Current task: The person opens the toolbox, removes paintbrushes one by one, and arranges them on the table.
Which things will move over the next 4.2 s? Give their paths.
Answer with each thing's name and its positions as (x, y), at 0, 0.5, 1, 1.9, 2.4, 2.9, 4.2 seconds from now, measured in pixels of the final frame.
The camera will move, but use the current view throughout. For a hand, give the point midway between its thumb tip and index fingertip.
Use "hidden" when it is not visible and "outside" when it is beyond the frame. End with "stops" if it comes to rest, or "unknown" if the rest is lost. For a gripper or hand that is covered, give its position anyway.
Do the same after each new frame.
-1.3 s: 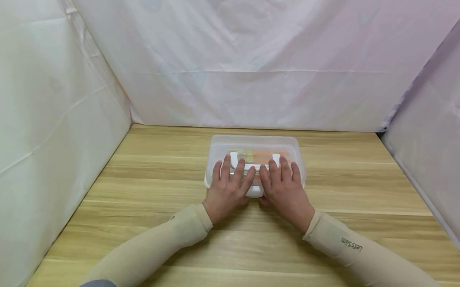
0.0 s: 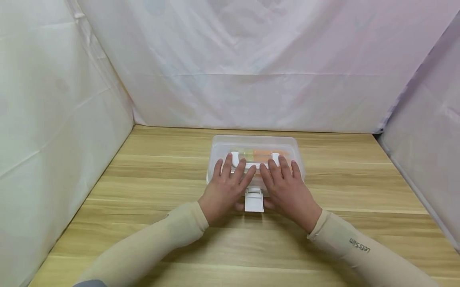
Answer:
left hand: (250, 191) (251, 190) (239, 182) (241, 172) (240, 168) (230, 176) (223, 176)
right hand: (264, 183) (265, 184) (279, 181) (276, 172) (281, 167) (282, 159) (281, 128)

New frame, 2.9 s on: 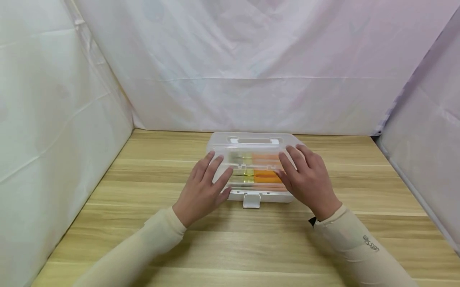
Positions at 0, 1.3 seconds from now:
right hand: (281, 162) (280, 131)

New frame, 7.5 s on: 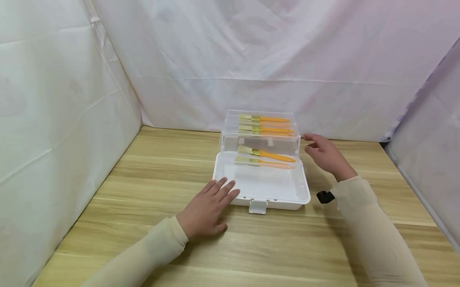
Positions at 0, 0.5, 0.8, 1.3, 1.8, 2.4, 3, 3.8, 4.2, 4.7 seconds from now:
left hand: (233, 209) (236, 206) (243, 205) stops
right hand: (306, 140) (300, 145) (291, 151) (276, 154) (271, 155) (269, 156) (269, 156) (270, 157) (270, 156) (274, 152)

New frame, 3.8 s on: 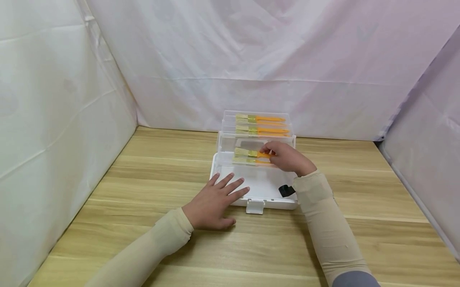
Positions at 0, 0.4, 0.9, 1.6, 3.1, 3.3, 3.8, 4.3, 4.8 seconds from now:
orange-handled paintbrush: (262, 155) (262, 155) (265, 151) (288, 148) (322, 146) (319, 147) (315, 149) stops
right hand: (267, 156) (267, 156) (272, 152) (297, 149) (328, 147) (326, 148) (320, 150) (321, 149) (314, 143)

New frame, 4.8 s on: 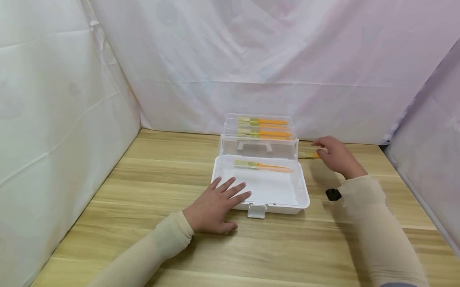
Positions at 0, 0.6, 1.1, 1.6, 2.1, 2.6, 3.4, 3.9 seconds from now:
orange-handled paintbrush: (262, 167) (262, 167) (262, 167) (262, 167) (262, 166) (263, 165) (264, 163) (268, 157)
right hand: (316, 147) (284, 157) (274, 162) (267, 169) (265, 171) (269, 168) (271, 164) (277, 158)

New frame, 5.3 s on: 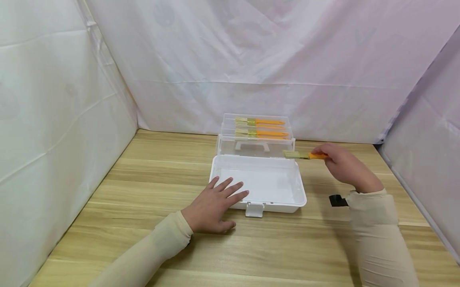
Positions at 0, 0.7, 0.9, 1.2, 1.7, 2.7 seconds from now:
orange-handled paintbrush: (313, 156) (327, 160) (325, 161) (322, 162) (318, 163) (318, 164)
right hand: (322, 156) (335, 161) (332, 163) (328, 164) (325, 163) (316, 141)

